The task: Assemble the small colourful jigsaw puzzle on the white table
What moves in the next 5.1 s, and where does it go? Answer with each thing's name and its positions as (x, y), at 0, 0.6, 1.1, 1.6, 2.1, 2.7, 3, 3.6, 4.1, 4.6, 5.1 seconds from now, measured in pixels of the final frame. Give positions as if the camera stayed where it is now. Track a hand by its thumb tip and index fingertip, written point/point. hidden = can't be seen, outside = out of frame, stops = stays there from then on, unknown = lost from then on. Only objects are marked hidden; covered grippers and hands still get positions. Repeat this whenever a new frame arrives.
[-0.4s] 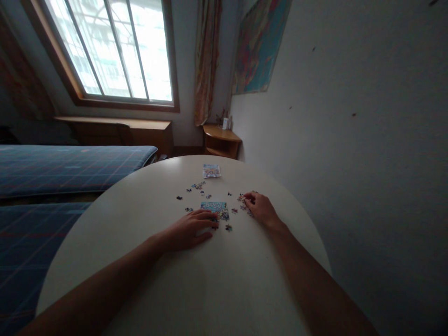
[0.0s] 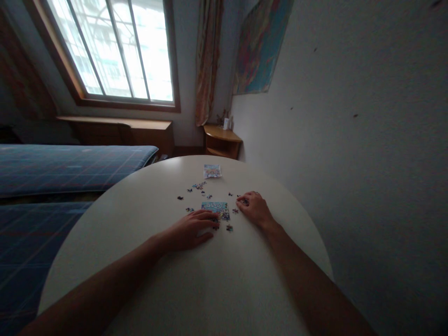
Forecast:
small colourful jigsaw piece: (238, 201) (236, 201) (226, 210) (228, 216) (228, 218) stops
right hand: (239, 203)/(238, 201) (236, 202)/(233, 196) (227, 214)/(225, 212) (228, 219)/(228, 218) (230, 219)/(228, 220) (230, 221)/(229, 221) (229, 220)/(229, 221) (228, 219)/(228, 218) (233, 232)/(233, 227) (231, 230)/(231, 227) (231, 229)/(230, 226)

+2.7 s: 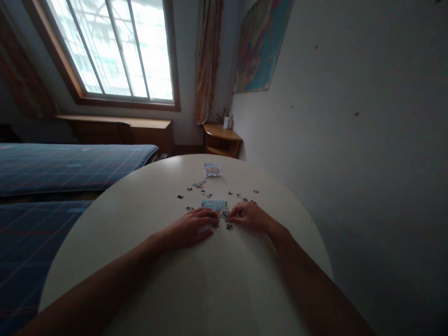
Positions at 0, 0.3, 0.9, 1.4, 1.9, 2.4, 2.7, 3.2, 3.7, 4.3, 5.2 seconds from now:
small pinkish jigsaw piece: hidden hidden hidden hidden hidden hidden hidden hidden (243, 210) (243, 211) (219, 216)
left hand: (211, 233)/(220, 226) (211, 233)/(219, 225) (211, 233)/(221, 225) (211, 232)/(220, 226) (210, 233)/(220, 225) (210, 233)/(219, 225) (210, 232)/(219, 225) (211, 233)/(219, 225) (211, 233)/(220, 225) (209, 233)/(221, 221) (213, 222)/(219, 216)
right hand: (230, 220)/(229, 220) (229, 219)/(228, 220) (228, 218)/(228, 217) (233, 231)/(232, 225) (231, 229)/(231, 226) (231, 227)/(230, 225) (231, 228)/(228, 223) (236, 218)/(231, 217) (244, 210)/(243, 207) (244, 212)/(245, 210) (223, 219)/(222, 219)

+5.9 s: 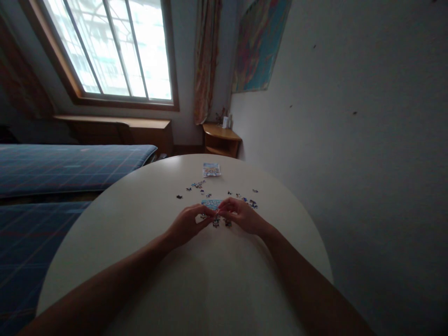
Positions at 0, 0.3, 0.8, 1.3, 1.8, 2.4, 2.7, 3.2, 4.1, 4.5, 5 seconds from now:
left hand: (213, 218)/(214, 217) (213, 217)/(213, 216) (210, 223)/(219, 217) (210, 225)/(217, 224) (210, 226)/(217, 225) (211, 226)/(217, 225) (210, 226)/(217, 225) (210, 225)/(218, 225) (209, 226)/(219, 224) (208, 225)/(216, 222) (204, 218)/(211, 216)
right hand: (218, 213)/(219, 210) (217, 214)/(217, 212) (227, 212)/(223, 211) (225, 217)/(221, 216) (224, 217)/(220, 214) (225, 218)/(220, 215) (229, 214)/(223, 215) (229, 219)/(222, 220) (237, 211)/(233, 208) (239, 214)/(238, 212) (256, 201)/(253, 200)

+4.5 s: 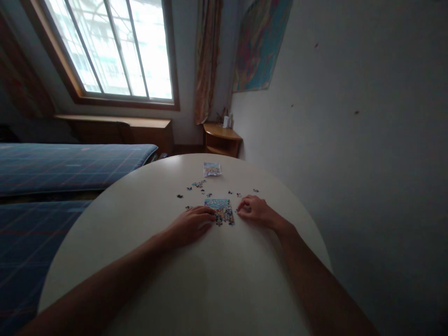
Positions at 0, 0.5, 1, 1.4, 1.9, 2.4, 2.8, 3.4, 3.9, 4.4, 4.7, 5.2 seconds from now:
bunch of loose jigsaw pieces: (198, 185) (198, 185) (198, 185) (198, 185) (198, 185) (198, 185) (198, 185) (197, 185) (197, 186) (198, 186) (192, 190) (186, 194)
left hand: (209, 224)/(217, 221) (205, 217)/(212, 215) (203, 215)/(209, 214) (187, 204)/(190, 204) (179, 197)/(181, 192) (180, 196)/(183, 193) (188, 196)/(192, 191) (201, 189)/(204, 185) (192, 187)/(195, 183) (201, 186)/(204, 185) (191, 193)/(196, 191) (187, 200)/(190, 198)
right hand: (240, 213)/(239, 211) (257, 200)/(254, 199) (254, 206)/(254, 202) (253, 205)/(252, 200) (246, 204)/(244, 195) (248, 200)/(245, 198) (248, 200)/(245, 197) (248, 200)/(246, 196) (248, 201)/(246, 197) (248, 201)/(245, 197) (247, 202)/(244, 197) (251, 202)/(248, 200)

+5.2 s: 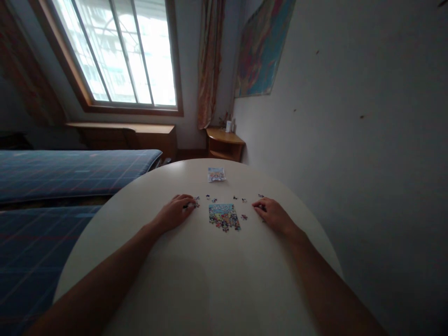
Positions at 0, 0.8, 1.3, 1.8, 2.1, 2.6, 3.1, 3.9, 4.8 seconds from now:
small multicoloured jigsaw piece: hidden (264, 215) (264, 215) (258, 216) (238, 215) (217, 217) (213, 223) stops
left hand: (192, 207)/(196, 204) (192, 205)/(189, 196) (186, 206)/(184, 202) (199, 210)/(198, 205) (209, 216)/(211, 214) (214, 221)/(215, 220) (208, 223)/(212, 224) (207, 224)/(210, 223) (208, 228)/(212, 229)
right hand: (256, 208)/(253, 206) (264, 203)/(256, 200) (264, 211)/(264, 211) (258, 217)/(259, 215) (236, 215)/(238, 215) (217, 218)/(220, 218) (217, 226)/(214, 221) (217, 226)/(213, 224) (218, 229)/(212, 228)

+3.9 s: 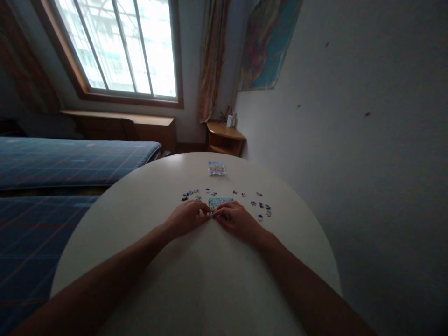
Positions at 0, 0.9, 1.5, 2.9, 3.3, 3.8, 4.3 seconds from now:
right hand: (217, 218)/(213, 216) (218, 221)/(212, 220) (271, 205)/(271, 206) (262, 204)/(261, 204) (270, 204)/(269, 204) (263, 204)/(262, 201) (262, 206)/(260, 204)

